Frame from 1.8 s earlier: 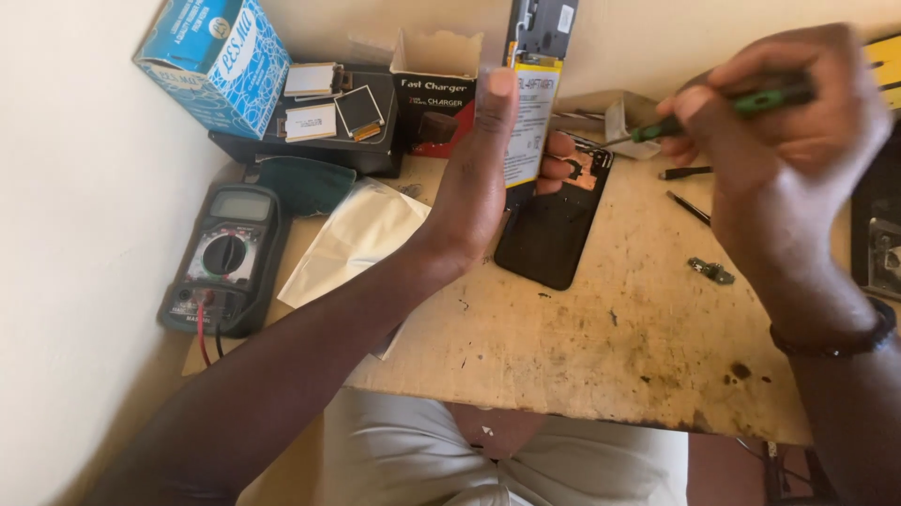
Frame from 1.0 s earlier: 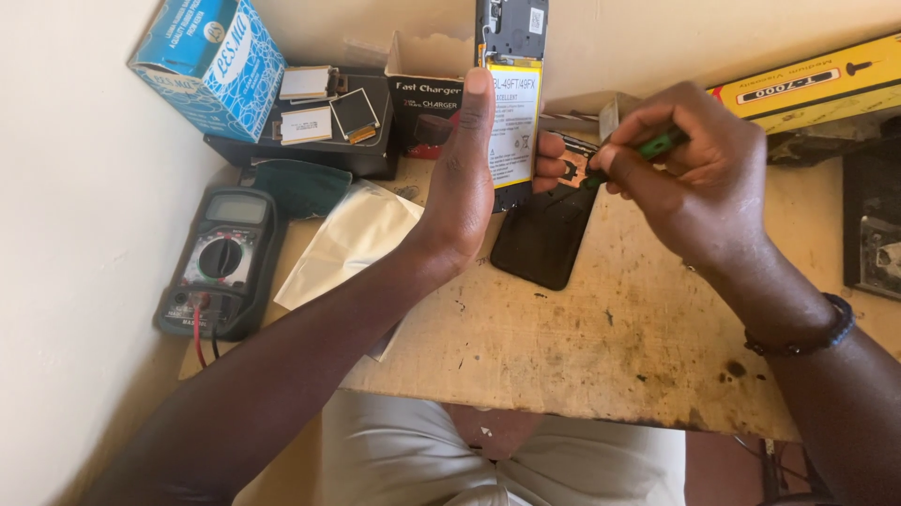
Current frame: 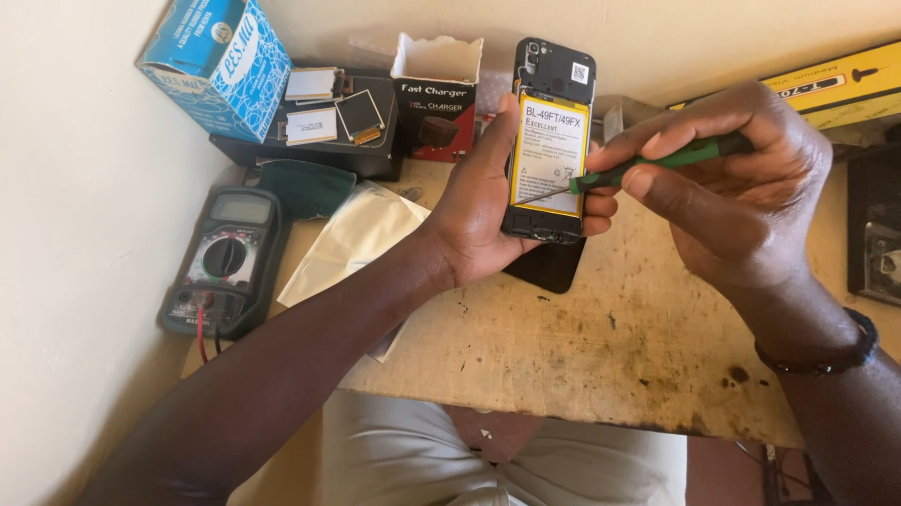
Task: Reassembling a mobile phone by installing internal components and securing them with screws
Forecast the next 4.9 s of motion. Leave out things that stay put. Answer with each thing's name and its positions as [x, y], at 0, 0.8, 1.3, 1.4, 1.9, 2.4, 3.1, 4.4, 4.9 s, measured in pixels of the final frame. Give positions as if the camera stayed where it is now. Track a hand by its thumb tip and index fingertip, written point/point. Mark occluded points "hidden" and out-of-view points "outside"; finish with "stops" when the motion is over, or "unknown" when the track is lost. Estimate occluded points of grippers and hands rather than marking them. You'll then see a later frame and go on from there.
opened smartphone with yellow-edged battery: [549, 141] [551, 140] [547, 132] [545, 132] [544, 129] [542, 128] [539, 126] [525, 103] [523, 105]
green and black precision screwdriver: [633, 169] [632, 175] [621, 217] [612, 219] [619, 210] [619, 206] [616, 205] [616, 164] [694, 135]
left hand: [502, 94]/[602, 144] [505, 96]/[599, 145] [505, 96]/[581, 136] [501, 101]/[579, 132] [498, 102]/[577, 133] [497, 103]/[574, 133] [496, 105]/[570, 124] [488, 81]/[555, 106] [480, 80]/[555, 105]
right hand: [628, 169]/[662, 152] [624, 177]/[656, 158] [595, 203]/[630, 207] [592, 232]/[617, 201] [591, 212]/[626, 188] [595, 206]/[630, 181] [589, 214]/[623, 201] [597, 163]/[629, 155] [686, 129]/[726, 120]

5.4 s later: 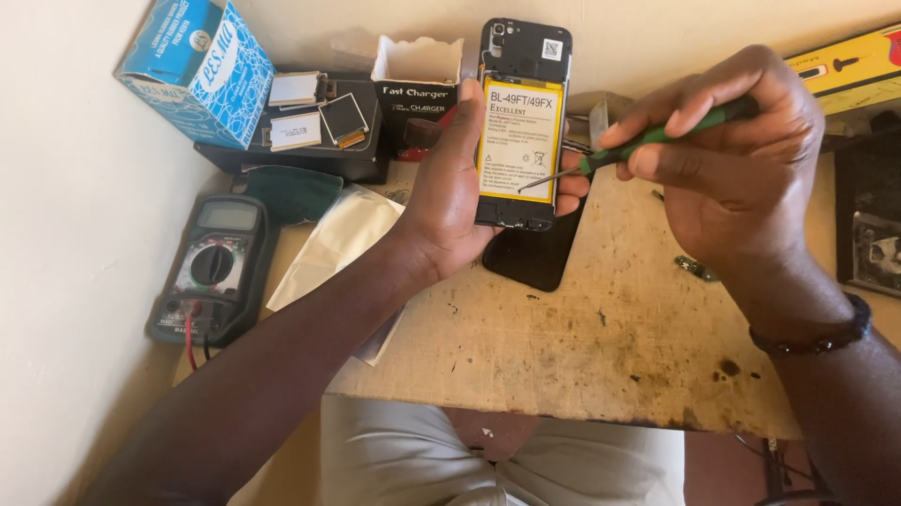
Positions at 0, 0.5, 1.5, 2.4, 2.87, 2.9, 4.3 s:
green and black precision screwdriver: [641, 145] [631, 156] [629, 163] [627, 152] [621, 158] [620, 158] [615, 170]
right hand: [624, 155]/[683, 125] [615, 178]/[669, 147] [616, 188]/[665, 160] [620, 155]/[664, 130] [611, 163]/[656, 138] [610, 164]/[656, 139] [596, 177]/[644, 160]

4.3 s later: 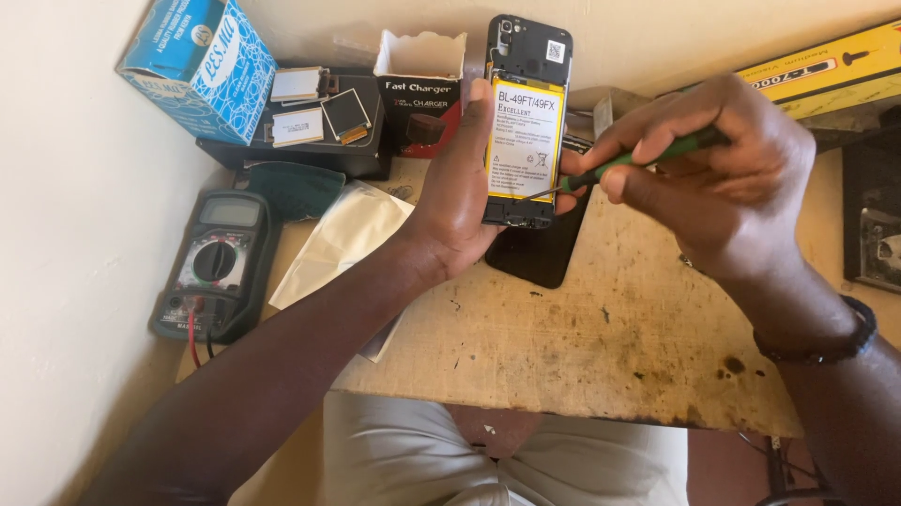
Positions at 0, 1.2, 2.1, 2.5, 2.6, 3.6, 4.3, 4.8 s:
opened smartphone with yellow-edged battery: [525, 124] [513, 113] [510, 109] [513, 108] [513, 109] [496, 100] [513, 110] [523, 124]
green and black precision screwdriver: [619, 166] [588, 188] [590, 183] [591, 185] [594, 186] [603, 152] [655, 127] [657, 126]
left hand: [473, 92]/[552, 104] [464, 89]/[542, 94] [459, 84]/[540, 90] [458, 86]/[540, 87] [461, 85]/[542, 96] [443, 78]/[532, 90] [542, 133]/[551, 123] [547, 158]/[559, 140]
right hand: [599, 174]/[649, 156] [563, 199]/[587, 154] [574, 192]/[606, 158] [579, 192]/[613, 177] [571, 194]/[622, 172] [592, 148]/[620, 130] [650, 131]/[681, 99] [644, 130]/[692, 100]

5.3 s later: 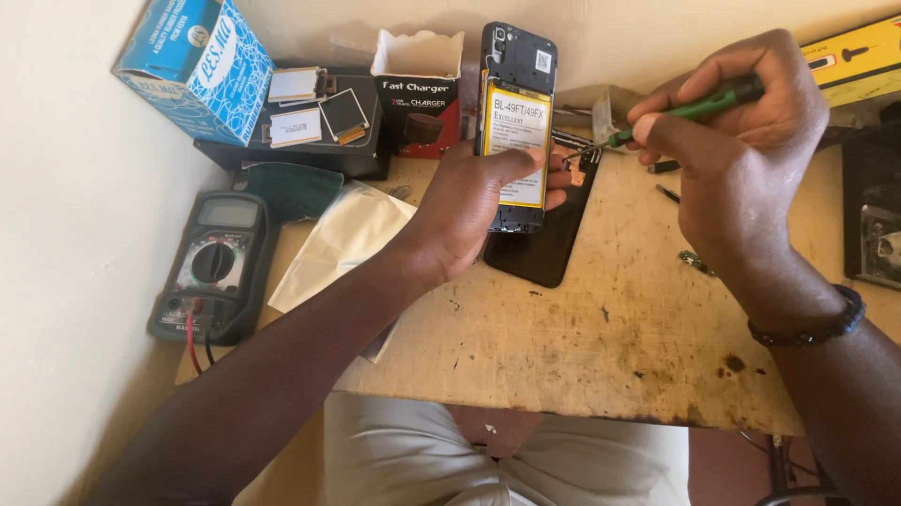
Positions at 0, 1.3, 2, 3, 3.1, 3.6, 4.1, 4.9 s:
green and black precision screwdriver: [659, 124] [612, 158] [608, 161] [583, 214] [579, 218] [581, 214] stops
left hand: [542, 158]/[555, 142] [534, 123]/[569, 142] [534, 125]/[569, 138] [523, 126]/[557, 148] [522, 124]/[563, 153] [523, 122]/[558, 148] [523, 121]/[557, 142] [517, 117]/[537, 115]
right hand: [646, 127]/[693, 98] [598, 170]/[639, 132] [595, 151]/[638, 131] [553, 221]/[593, 211] [571, 220]/[582, 219] [548, 214]/[575, 194] [562, 208]/[575, 197] [556, 214]/[592, 196]

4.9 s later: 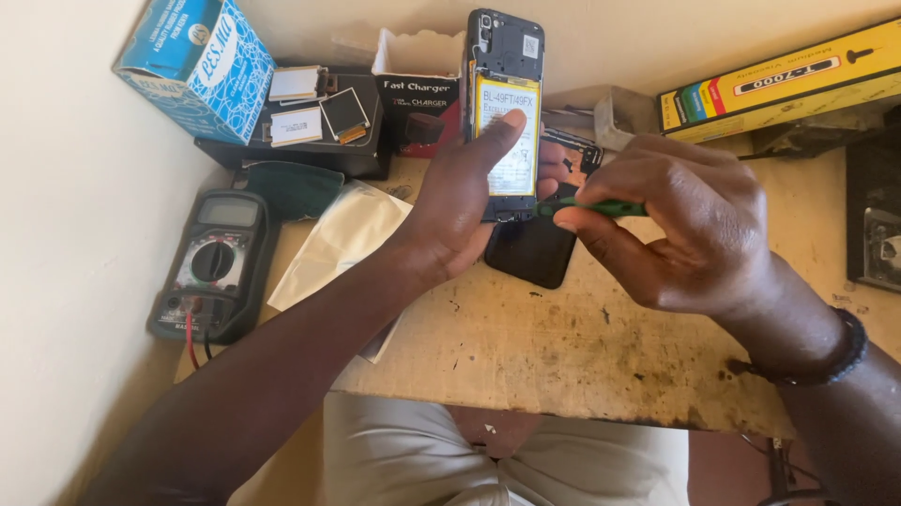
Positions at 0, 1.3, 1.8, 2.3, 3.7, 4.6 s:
green and black precision screwdriver: [580, 208] [624, 152] [642, 140] [678, 123] [622, 159] [587, 218]
left hand: [519, 117]/[539, 114] [521, 117]/[540, 116] [525, 121]/[543, 121] [524, 122]/[542, 127] [530, 119]/[557, 131] [519, 120]/[544, 124]
right hand: [558, 213]/[594, 196] [620, 144]/[632, 137] [638, 141]/[654, 121] [674, 131]/[703, 98] [623, 161]/[651, 130] [560, 208]/[580, 211]

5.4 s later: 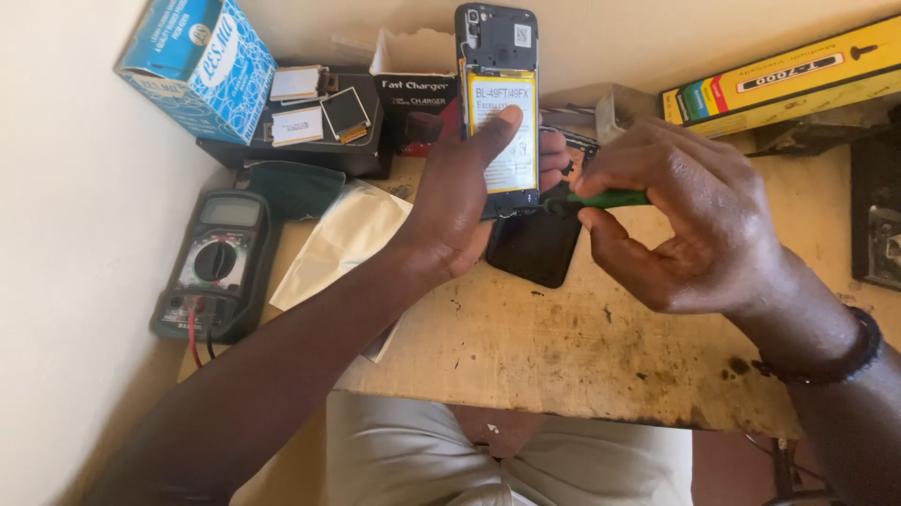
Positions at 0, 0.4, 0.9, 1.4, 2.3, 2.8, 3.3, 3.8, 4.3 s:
opened smartphone with yellow-edged battery: [500, 112] [501, 112] [501, 113] [499, 110] [505, 118] [524, 130] [528, 133] [532, 128] [529, 122]
green and black precision screwdriver: [588, 201] [592, 202] [600, 192] [669, 125] [724, 104] [664, 140] [658, 145] [664, 143] [693, 132]
left hand: [512, 113]/[538, 112] [514, 110]/[540, 112] [511, 114]/[545, 115] [520, 111]/[546, 115] [527, 122]/[547, 111] [544, 128]/[572, 127] [543, 128]/[571, 130] [555, 193]/[583, 142] [539, 211]/[585, 135]
right hand: [587, 197]/[590, 190] [561, 205]/[591, 186] [562, 212]/[604, 170] [656, 118]/[699, 94] [717, 100]/[794, 48] [625, 169]/[710, 93] [622, 172]/[702, 103] [627, 170]/[704, 100] [662, 146]/[748, 73]

